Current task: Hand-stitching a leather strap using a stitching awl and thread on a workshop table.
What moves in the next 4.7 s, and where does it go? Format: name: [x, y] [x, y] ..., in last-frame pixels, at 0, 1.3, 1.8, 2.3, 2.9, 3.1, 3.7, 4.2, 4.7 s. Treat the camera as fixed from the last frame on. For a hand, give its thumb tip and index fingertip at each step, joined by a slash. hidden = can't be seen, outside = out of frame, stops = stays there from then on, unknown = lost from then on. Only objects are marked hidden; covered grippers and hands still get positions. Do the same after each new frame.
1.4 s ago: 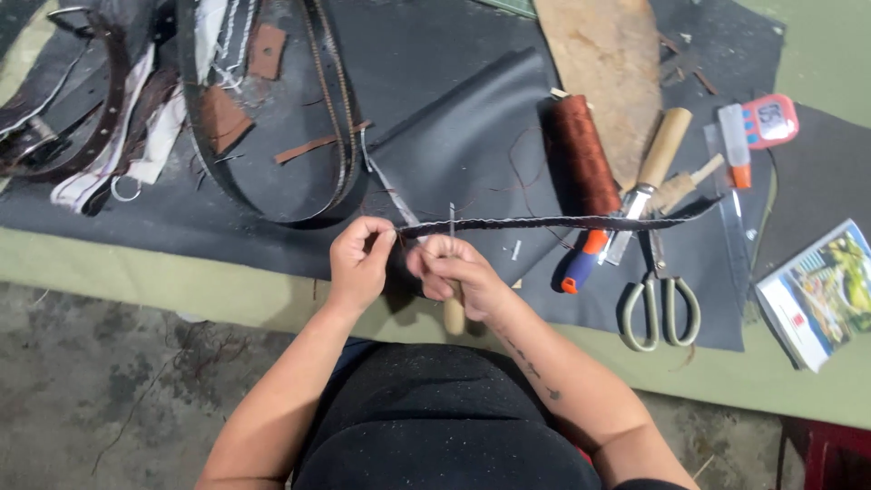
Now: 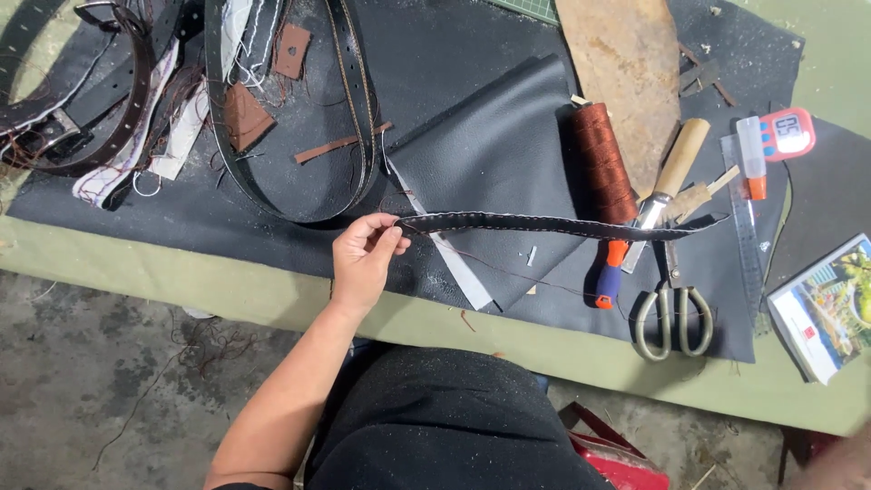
black stitched leather strap: [544, 225] hidden [284, 132] [289, 144] [290, 159] [283, 170] [286, 175] [283, 179] [273, 165]
wooden-handled stitching awl: hidden [608, 262] [497, 249] [505, 241] [523, 240] [506, 272] [503, 251] [515, 261] [514, 264]
right hand: [861, 273]/[838, 270] [569, 262]/[576, 245] [474, 258]/[475, 243] [477, 249]/[479, 242] [495, 250]/[495, 238] [505, 282]/[498, 253] [474, 257]/[482, 242] [486, 262]/[488, 267] [483, 268]/[486, 266]

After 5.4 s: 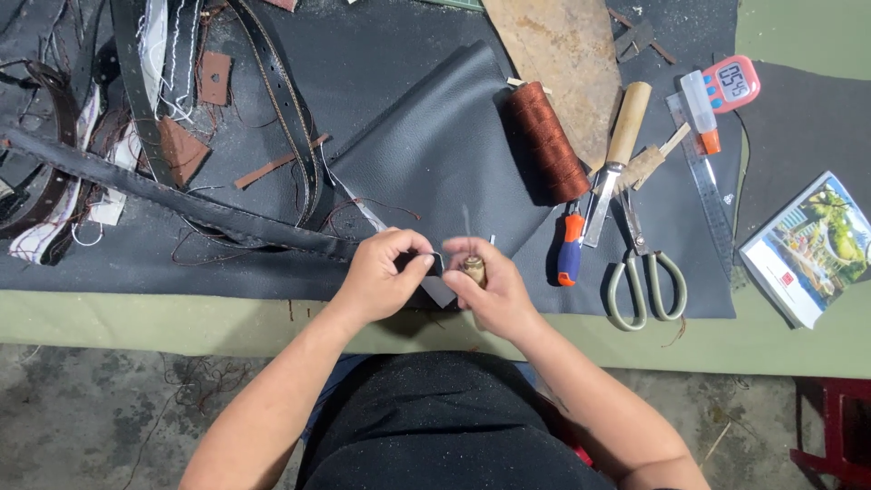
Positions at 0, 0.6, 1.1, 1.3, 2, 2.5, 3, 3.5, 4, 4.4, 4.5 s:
wooden-handled stitching awl: [472, 265] [471, 326] stops
right hand: [452, 272]/[447, 255] [463, 308]/[447, 253] [464, 301]/[443, 248] [465, 302]/[443, 248] [469, 298]/[441, 251] [464, 306]/[437, 249] stops

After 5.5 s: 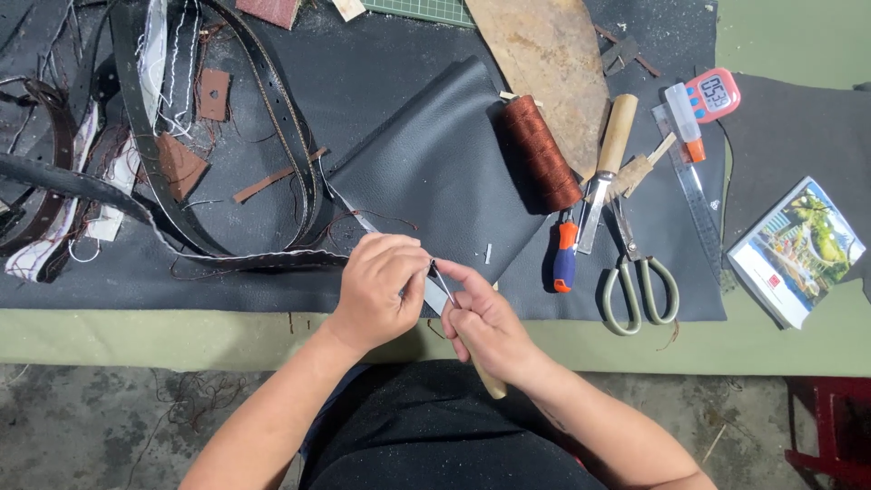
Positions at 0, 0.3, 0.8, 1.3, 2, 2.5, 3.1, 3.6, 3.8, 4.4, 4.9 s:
black stitched leather strap: [197, 259] [197, 238] [198, 238] [216, 239] [202, 243] [203, 245] [197, 248] [196, 249] [201, 252] [208, 270] [209, 271]
wooden-handled stitching awl: [467, 332] [464, 321] [463, 309] [464, 312] [466, 317] [463, 313] [475, 311] [466, 254] [470, 256] [465, 297] [466, 314]
left hand: [422, 264]/[430, 265] [429, 269]/[434, 271] [432, 267]/[436, 267] [433, 271]/[435, 270] [422, 259]/[426, 246] [424, 259]/[430, 252] [405, 248]/[414, 243] [421, 263]/[429, 260] [426, 269]/[432, 264] [417, 259]/[422, 263] [415, 257]/[420, 263]
right hand: [456, 316]/[436, 263] [460, 312]/[442, 268] [457, 304]/[442, 268] [458, 308]/[450, 240] [451, 300]/[444, 240] [447, 302]/[434, 257] [468, 325]/[459, 301] [429, 275]/[445, 257] [435, 275]/[450, 258] [463, 310]/[451, 267] [467, 330]/[451, 284]

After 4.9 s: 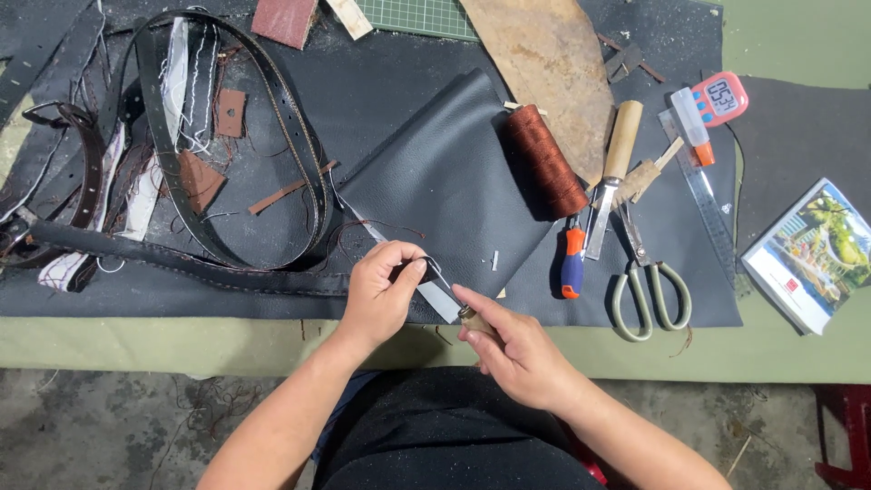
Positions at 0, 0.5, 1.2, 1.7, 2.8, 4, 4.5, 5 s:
black stitched leather strap: [225, 278] [224, 279] hidden hidden hidden [214, 288] [215, 288] [207, 288]
wooden-handled stitching awl: [471, 318] [473, 317] [471, 300] [464, 289] [462, 288] [469, 293] [472, 303] [472, 308]
left hand: [420, 263]/[425, 269] [424, 264]/[429, 266] [426, 254]/[437, 251] [421, 240]/[428, 238] [421, 236]/[427, 232] [430, 245]/[432, 244] [428, 251]/[428, 249] [425, 258]/[416, 275]
right hand: [472, 335]/[456, 289] [474, 331]/[459, 286] [473, 322]/[454, 280] [468, 300]/[447, 265] [461, 294]/[447, 258] [470, 308]/[461, 270] [469, 316]/[459, 273] [469, 322]/[461, 282]

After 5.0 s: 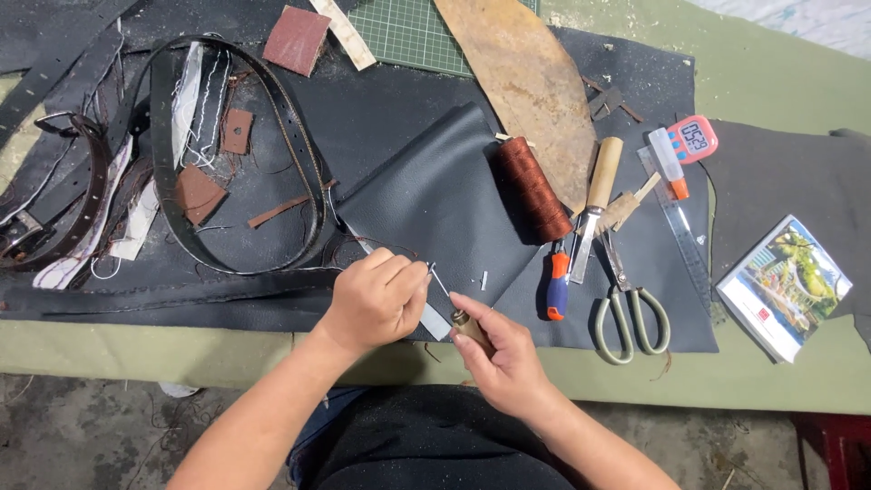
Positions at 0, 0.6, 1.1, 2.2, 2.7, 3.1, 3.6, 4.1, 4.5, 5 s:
black stitched leather strap: [211, 290] [233, 252] [210, 270] [230, 339] [245, 337] [249, 338] [248, 338] [240, 339] stops
wooden-handled stitching awl: [463, 321] [458, 317] [462, 327] [472, 327] [473, 325] [466, 338] [470, 346] [475, 339] [478, 343] [481, 359]
left hand: [420, 271]/[411, 286] [433, 295]/[431, 298] [433, 315]/[422, 299] [433, 283]/[433, 289] [451, 307]/[459, 282] [438, 297]/[454, 279] [435, 298]/[445, 287] [429, 289]/[425, 293] [432, 290]/[426, 297] [437, 301]/[430, 309]
right hand: [459, 335]/[453, 296] [456, 336]/[452, 292] [463, 345]/[453, 307] [470, 339]/[466, 291] [468, 332]/[458, 304] [459, 347]/[452, 299] [465, 358]/[458, 308] [467, 349]/[454, 303] [468, 351]/[449, 310] [480, 364]/[451, 336]

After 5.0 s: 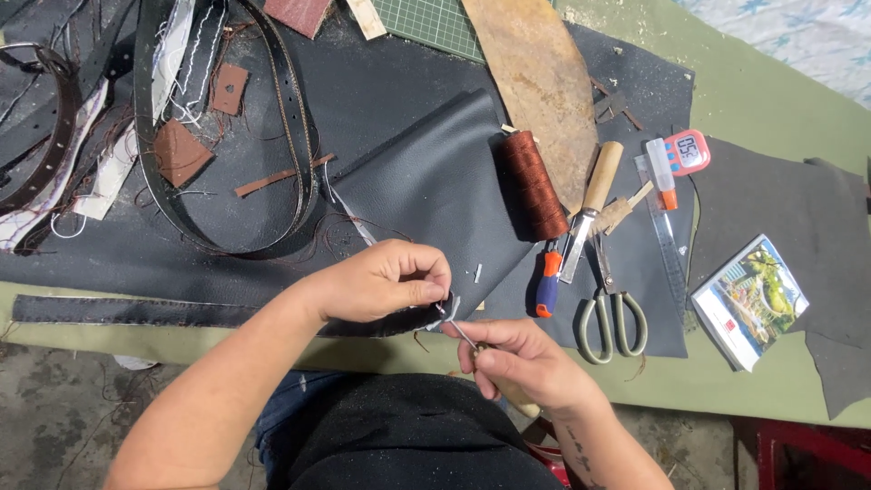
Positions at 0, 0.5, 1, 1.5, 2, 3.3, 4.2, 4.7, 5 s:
black stitched leather strap: [231, 316] [241, 320] [244, 321] [241, 322] [243, 324] [249, 322] [281, 318] [285, 321] [272, 324]
wooden-handled stitching awl: [483, 354] [488, 350] [487, 347] [485, 344] [463, 324] [497, 340] [485, 321] [470, 333] [464, 321]
left hand: [444, 292]/[435, 300] [443, 304]/[446, 287] [451, 288]/[450, 282] [454, 284]/[450, 281] [441, 271]/[440, 283] [441, 266]/[439, 278] [450, 254]/[458, 258] [423, 240]/[431, 248] [444, 252]/[447, 262]
right hand: [483, 359]/[453, 328] [497, 340]/[457, 310] [496, 337]/[459, 307] [495, 333]/[460, 306] [461, 331]/[456, 281] [502, 328]/[464, 306] [472, 326]/[469, 292] [466, 331]/[452, 297] [458, 332]/[448, 302]

